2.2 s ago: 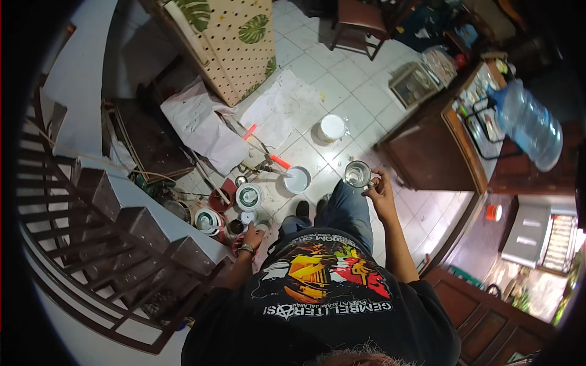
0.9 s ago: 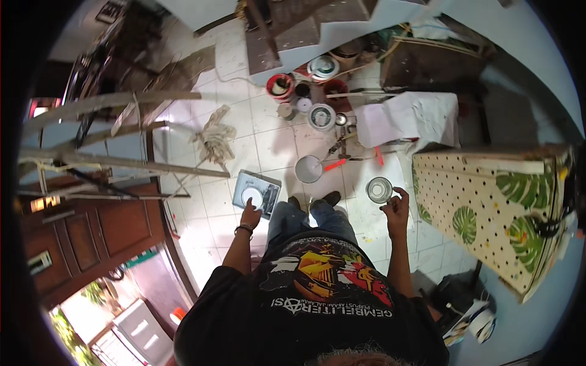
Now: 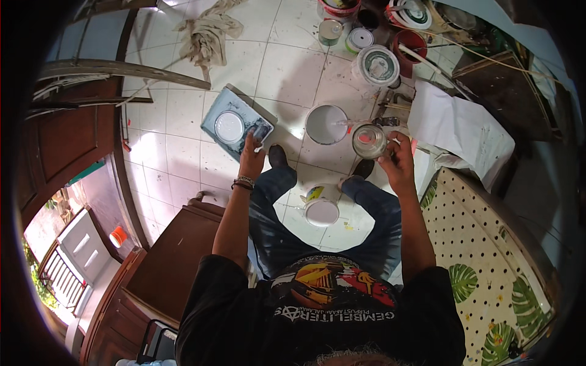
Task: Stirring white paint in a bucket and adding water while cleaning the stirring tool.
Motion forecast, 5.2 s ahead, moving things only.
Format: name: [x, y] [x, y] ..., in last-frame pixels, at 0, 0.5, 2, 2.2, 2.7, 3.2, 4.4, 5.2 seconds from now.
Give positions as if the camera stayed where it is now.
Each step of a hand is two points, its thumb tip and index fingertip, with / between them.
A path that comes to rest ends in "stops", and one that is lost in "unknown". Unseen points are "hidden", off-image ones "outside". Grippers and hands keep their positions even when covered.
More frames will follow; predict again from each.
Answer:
clear glass mug: [369, 141] [348, 120] [347, 104] [345, 108] [351, 107] [331, 131] [200, 343] hidden
left hand: [260, 149]/[249, 129] [250, 101]/[229, 85] [222, 139]/[197, 131] [225, 150]/[199, 141] [231, 160]/[204, 152] [240, 154]/[219, 144] [188, 230]/[167, 227] [191, 213]/[174, 207]
right hand: [380, 158]/[388, 134] [361, 128]/[363, 113] [357, 108]/[356, 97] [356, 110]/[355, 100] [362, 114]/[365, 104] [350, 140]/[353, 123] [197, 352]/[185, 345] [394, 130]/[414, 126]

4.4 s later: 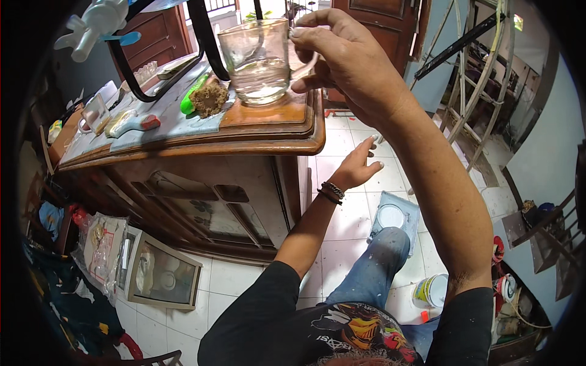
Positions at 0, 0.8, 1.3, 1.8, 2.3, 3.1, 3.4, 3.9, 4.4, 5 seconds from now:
stirring stick with dark handle: [479, 311] [479, 311] [464, 289] [461, 289] [467, 285] [460, 290] [464, 285] [455, 293] [452, 294] [436, 281]
left hand: [380, 165]/[374, 139] [398, 173]/[398, 155] [474, 195]/[470, 181] [469, 198]/[465, 184] [468, 196]/[464, 182] [467, 193]/[464, 180] [466, 193]/[464, 180] [465, 193]/[462, 179] [464, 192]/[463, 181] [456, 210]/[456, 197]
right hand: [297, 26]/[295, 27] [462, 329]/[471, 337] [474, 283]/[470, 286] [470, 281]/[466, 285] [478, 279]/[473, 283] [464, 281]/[460, 284] [466, 274]/[460, 279] [462, 284]/[454, 287] [458, 283]/[454, 285] [463, 362]/[464, 364]

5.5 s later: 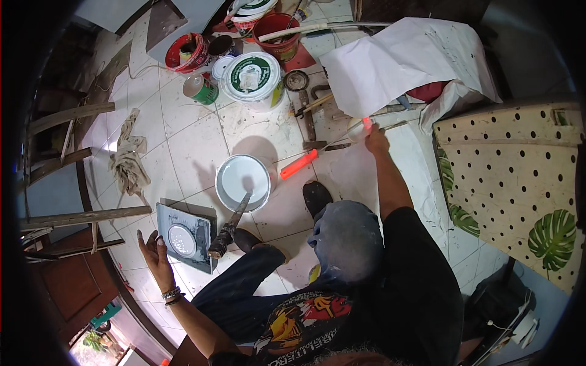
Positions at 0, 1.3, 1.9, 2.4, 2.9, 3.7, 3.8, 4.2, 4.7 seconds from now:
long paint roller with pinkish-red handle: [368, 124] [403, 268] [392, 245] [393, 237] [389, 238] [402, 229] [404, 230] [407, 225] [417, 226]
left hand: [160, 242]/[140, 230] [164, 219]/[146, 206] [161, 229]/[147, 212] [213, 214]/[192, 180] [273, 198]/[257, 158] [273, 84]/[243, 62] [267, 85]/[241, 55] [253, 100]/[245, 74] [222, 106]/[222, 84]
right hand: [368, 135]/[377, 126] [402, 273]/[406, 271] [390, 248]/[387, 256] [389, 244]/[387, 246] [385, 247]/[384, 247] [392, 232]/[398, 228] [393, 231]/[400, 228] [395, 226]/[404, 222] [405, 223]/[413, 219]

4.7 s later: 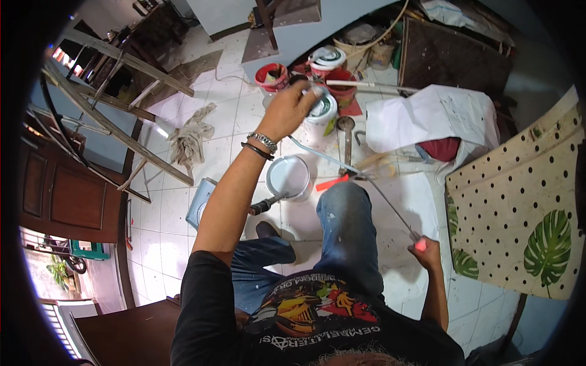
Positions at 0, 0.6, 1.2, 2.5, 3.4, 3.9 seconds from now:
long paint roller with pinkish-red handle: [418, 242] [387, 223] [369, 158] [384, 167] stops
long paint roller with orange handle: [331, 183] [331, 183] [331, 183] [369, 212] [394, 281] [415, 273]
left hand: [315, 90]/[313, 87] [273, 71]/[265, 54] [160, 204]/[154, 193] [182, 203]/[171, 192] [337, 120]/[331, 91] [352, 115]/[351, 128]
right hand: [409, 247]/[416, 245] [376, 231]/[385, 229] [363, 167]/[368, 172] [374, 206]/[375, 202] [390, 288]/[389, 281] [407, 269]/[417, 264]

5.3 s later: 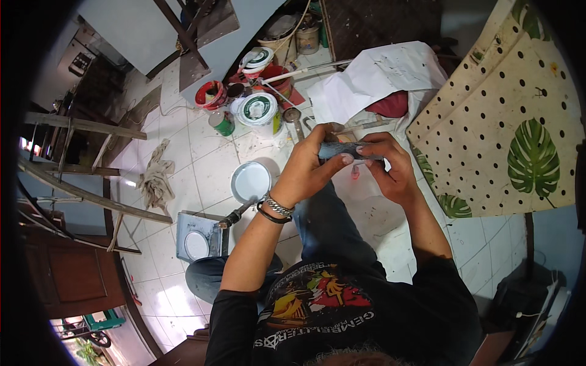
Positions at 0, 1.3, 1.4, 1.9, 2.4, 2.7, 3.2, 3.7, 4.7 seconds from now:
long paint roller with orange handle: [355, 171] [346, 193] [346, 193] [345, 197] [343, 196] [340, 190] [366, 206] [371, 194] [339, 161]
left hand: [346, 157]/[338, 127] [318, 151]/[320, 141] [314, 147]/[321, 141] [330, 154]/[329, 142] [301, 134]/[307, 156] [300, 138]/[313, 157] [274, 127]/[303, 129] [216, 148]/[259, 129] [147, 259]/[143, 251]
right hand: [367, 158]/[364, 142] [346, 171]/[349, 153] [347, 169]/[350, 152] [355, 134]/[349, 142] [339, 154]/[333, 143] [331, 195]/[333, 189] [366, 205]/[368, 208] [364, 191]/[367, 194] [330, 144]/[332, 138]

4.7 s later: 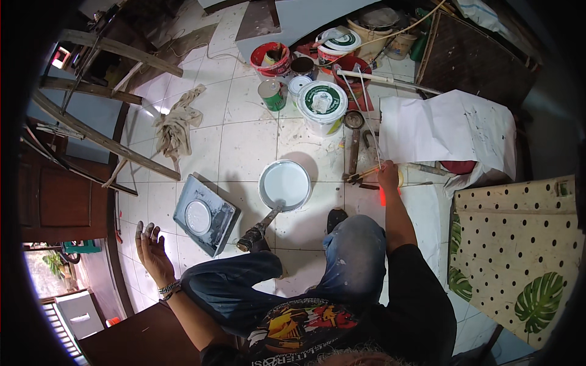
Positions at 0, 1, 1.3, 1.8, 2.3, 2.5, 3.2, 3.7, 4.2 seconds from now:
stirring stick with dark handle: [260, 227] [270, 189] [281, 184] [284, 172] [273, 171] [278, 177] [273, 166] [279, 167] [284, 174]
long paint roller with orange handle: [383, 190] [337, 222] [337, 222] [337, 222] [337, 222] [337, 222] [337, 222] hidden hidden
left hand: [142, 235]/[140, 222] [111, 231]/[110, 217] [110, 235]/[108, 222] [109, 241]/[107, 227] [108, 237]/[108, 221] stops
right hand: [380, 167]/[385, 161] [253, 180]/[261, 183] [269, 167]/[276, 173] [277, 147]/[283, 153] [264, 141]/[268, 145] [267, 147]/[272, 154] [257, 127]/[264, 132] [265, 131]/[272, 136] [276, 141]/[281, 145]

